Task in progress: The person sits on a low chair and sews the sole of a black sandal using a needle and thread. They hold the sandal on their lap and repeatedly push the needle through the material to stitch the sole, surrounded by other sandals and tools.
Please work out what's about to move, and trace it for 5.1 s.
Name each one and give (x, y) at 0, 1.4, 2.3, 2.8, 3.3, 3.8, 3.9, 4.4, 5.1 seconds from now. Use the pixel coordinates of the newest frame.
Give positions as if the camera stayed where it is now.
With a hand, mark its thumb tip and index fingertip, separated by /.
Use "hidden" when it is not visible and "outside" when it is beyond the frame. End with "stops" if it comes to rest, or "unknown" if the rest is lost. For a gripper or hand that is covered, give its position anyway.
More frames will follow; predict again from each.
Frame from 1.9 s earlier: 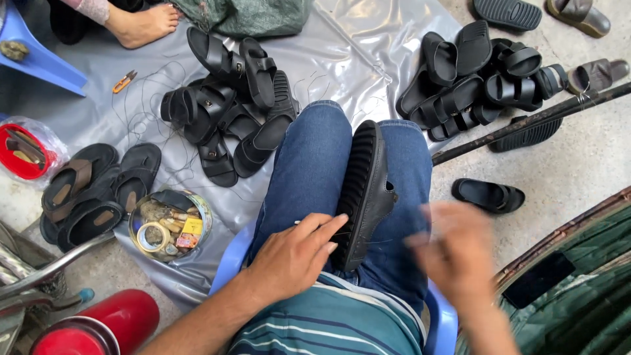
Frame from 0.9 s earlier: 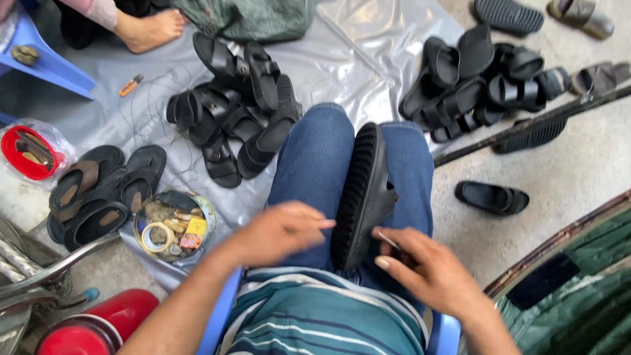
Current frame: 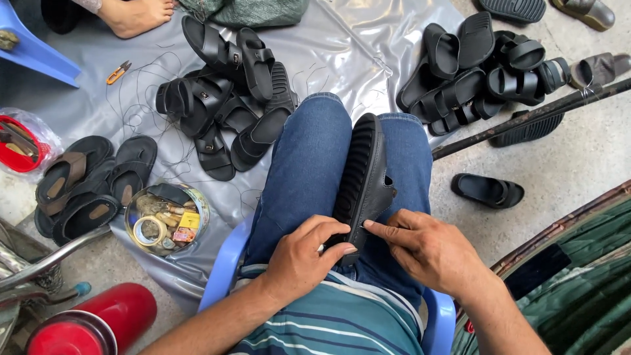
stitching awl needle: (369, 228) (364, 229) (374, 225) (404, 225) (383, 236) (444, 220) (394, 236) (402, 223) (372, 224)
thin black thread: hidden hidden hidden (389, 231) (384, 230) (378, 229) (373, 233) (360, 229) (339, 223)
left hand: (348, 250)/(344, 231) (351, 250)/(355, 237) (335, 236)/(370, 217) (369, 237)/(375, 225) (352, 250)/(356, 247) (333, 237)/(350, 217) (331, 235)/(340, 218) (351, 258)/(353, 217) (301, 204)/(302, 185)
right hand: (398, 250)/(367, 226) (381, 242)/(375, 231) (385, 251)/(368, 227) (427, 255)/(404, 218) (378, 243)/(387, 247) (445, 235)/(445, 202) (391, 243)/(393, 221) (385, 220)/(377, 211) (403, 246)/(372, 221)

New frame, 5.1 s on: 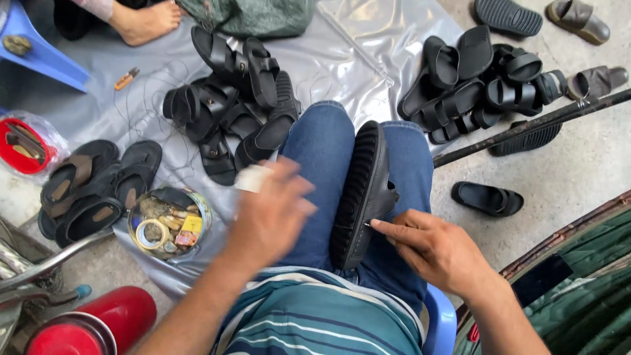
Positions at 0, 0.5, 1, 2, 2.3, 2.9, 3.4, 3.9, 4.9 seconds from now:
stitching awl needle: (373, 227) (371, 227) hidden hidden hidden (417, 240) (385, 234) (388, 228) (396, 215)
left hand: (303, 206)/(304, 188) (352, 250)/(346, 228) (351, 242)/(351, 224) (354, 241)/(364, 236) (344, 236)/(375, 220) (369, 232)/(374, 233) (352, 251)/(358, 245) (335, 231)/(344, 207) (283, 199)/(292, 209)
right hand: (403, 249)/(373, 224) (402, 249)/(371, 227) (388, 243)/(368, 219) (388, 246)/(374, 227) (389, 250)/(376, 229) (407, 253)/(399, 214) (384, 251)/(382, 251) (399, 240)/(404, 217) (398, 244)/(391, 213)

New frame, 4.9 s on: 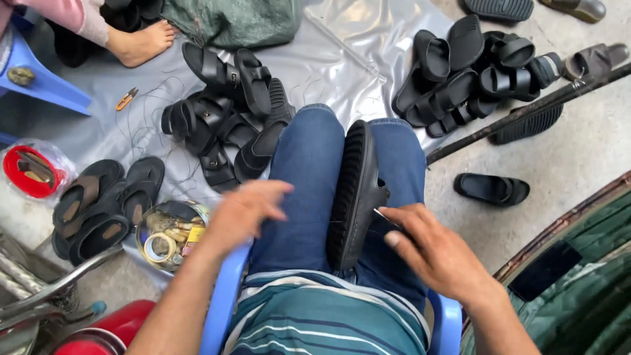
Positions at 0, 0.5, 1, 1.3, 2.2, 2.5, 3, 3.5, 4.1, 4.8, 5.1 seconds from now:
stitching awl needle: (385, 217) (365, 223) (363, 224) (362, 224) (359, 228) (359, 225) (386, 230) (414, 236) (415, 235) (408, 241) hidden
thin black thread: (333, 223) hidden hidden hidden hidden hidden hidden hidden (379, 234) hidden hidden
left hand: (275, 207)/(285, 217) (347, 246)/(344, 225) (345, 247)/(342, 229) (347, 245)/(348, 231) (322, 260)/(329, 260) (336, 228)/(338, 213) (356, 240)/(367, 221) (355, 231)/(360, 226) (359, 231)/(363, 229) (343, 253)/(347, 248) (331, 252)/(347, 226)
right hand: (389, 245)/(381, 215) (396, 244)/(367, 223) (393, 243)/(364, 224) (389, 243)/(364, 221) (378, 245)/(367, 228) (379, 242)/(365, 226) (438, 257)/(410, 225) (400, 245)/(397, 199) (393, 241)/(392, 238) (392, 245)/(387, 243) (470, 217)/(480, 193)

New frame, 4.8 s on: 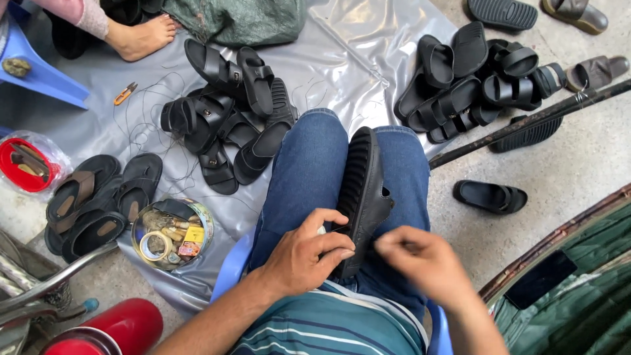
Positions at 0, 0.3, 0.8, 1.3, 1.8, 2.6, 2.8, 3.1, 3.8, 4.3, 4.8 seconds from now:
black sandal with ridged sole: (363, 197) (365, 205) (385, 212) (385, 220) (366, 213) (367, 209) (371, 208) (372, 202) (369, 214) (373, 207) (373, 207)
stitching awl needle: (408, 246) hidden hidden hidden (371, 243) (370, 238) (370, 237) (370, 235) (367, 242) (395, 253) (423, 264)
left hand: (343, 257)/(347, 253) (331, 256)/(348, 230) (345, 282)/(355, 291) (345, 259)/(370, 242) (341, 254)/(341, 235) (353, 256)/(355, 241) (357, 257)/(358, 243) (362, 258)/(363, 244) (343, 239)/(345, 227) (365, 256)/(380, 232) (370, 253)/(372, 251)
right hand: (392, 250)/(387, 247) (472, 224)/(485, 202) (399, 256)/(394, 246) (395, 255)/(395, 250) (401, 266)/(373, 239) (395, 263)/(374, 237) (394, 259)/(376, 239) (386, 251)/(382, 242) (385, 261)/(375, 242) (448, 284)/(423, 248) (398, 263)/(396, 264)

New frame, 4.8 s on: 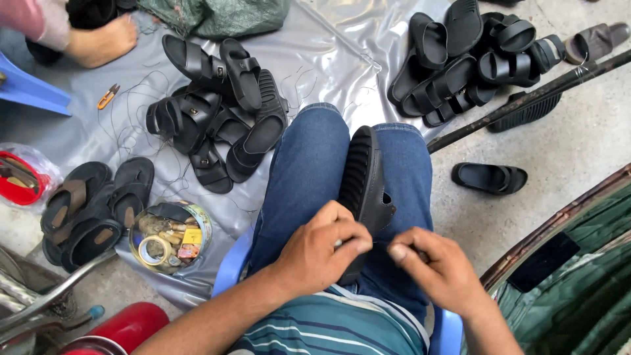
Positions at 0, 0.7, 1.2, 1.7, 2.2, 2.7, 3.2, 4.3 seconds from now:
stitching awl needle: (419, 254) (401, 232) (409, 222) (392, 221) (369, 227) (368, 225) hidden (367, 228)
left hand: (362, 247)/(365, 244) (331, 243)/(342, 216) (351, 284)/(356, 236) (276, 204)/(287, 213) (353, 249)/(352, 228) (350, 248)/(346, 227) (349, 248)/(351, 232) (345, 229)/(351, 210)
right hand: (393, 254)/(391, 255) (396, 246)/(402, 222) (382, 226)/(383, 224) (397, 256)/(389, 223) (400, 251)/(372, 226) (400, 250)/(369, 224) (388, 244)/(366, 222) (386, 245)/(375, 224)

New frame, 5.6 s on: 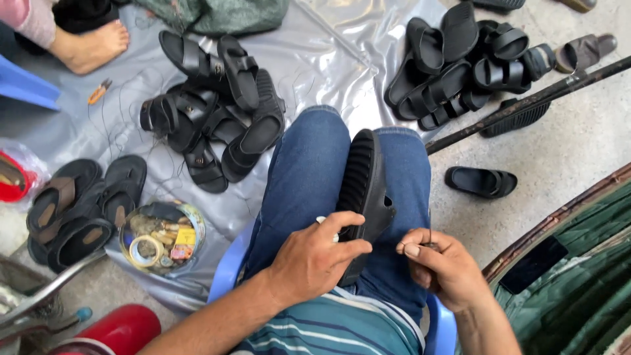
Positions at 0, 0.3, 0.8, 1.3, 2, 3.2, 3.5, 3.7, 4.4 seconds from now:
stitching awl needle: (430, 242) (538, 246) (407, 237) (408, 217) (369, 224) (367, 223) (370, 221) (365, 221) hidden
thin black thread: (386, 245) (444, 223) (394, 223) (346, 224) hidden hidden (338, 229) (350, 230) (389, 232)
left hand: (350, 254)/(364, 247) (337, 250)/(349, 243) (330, 273)/(343, 281) (336, 238)/(358, 220) (348, 242)/(347, 220) (359, 245)/(360, 232) (318, 238)/(323, 234) (341, 247)/(347, 247) (353, 238)/(368, 213)
right hand: (411, 249)/(404, 249) (532, 226)/(531, 234) (393, 233)/(391, 222) (384, 209)/(382, 204) (401, 249)/(372, 224) (385, 235)/(381, 228) (389, 240)/(381, 220) (388, 242)/(374, 221) (443, 262)/(416, 231)

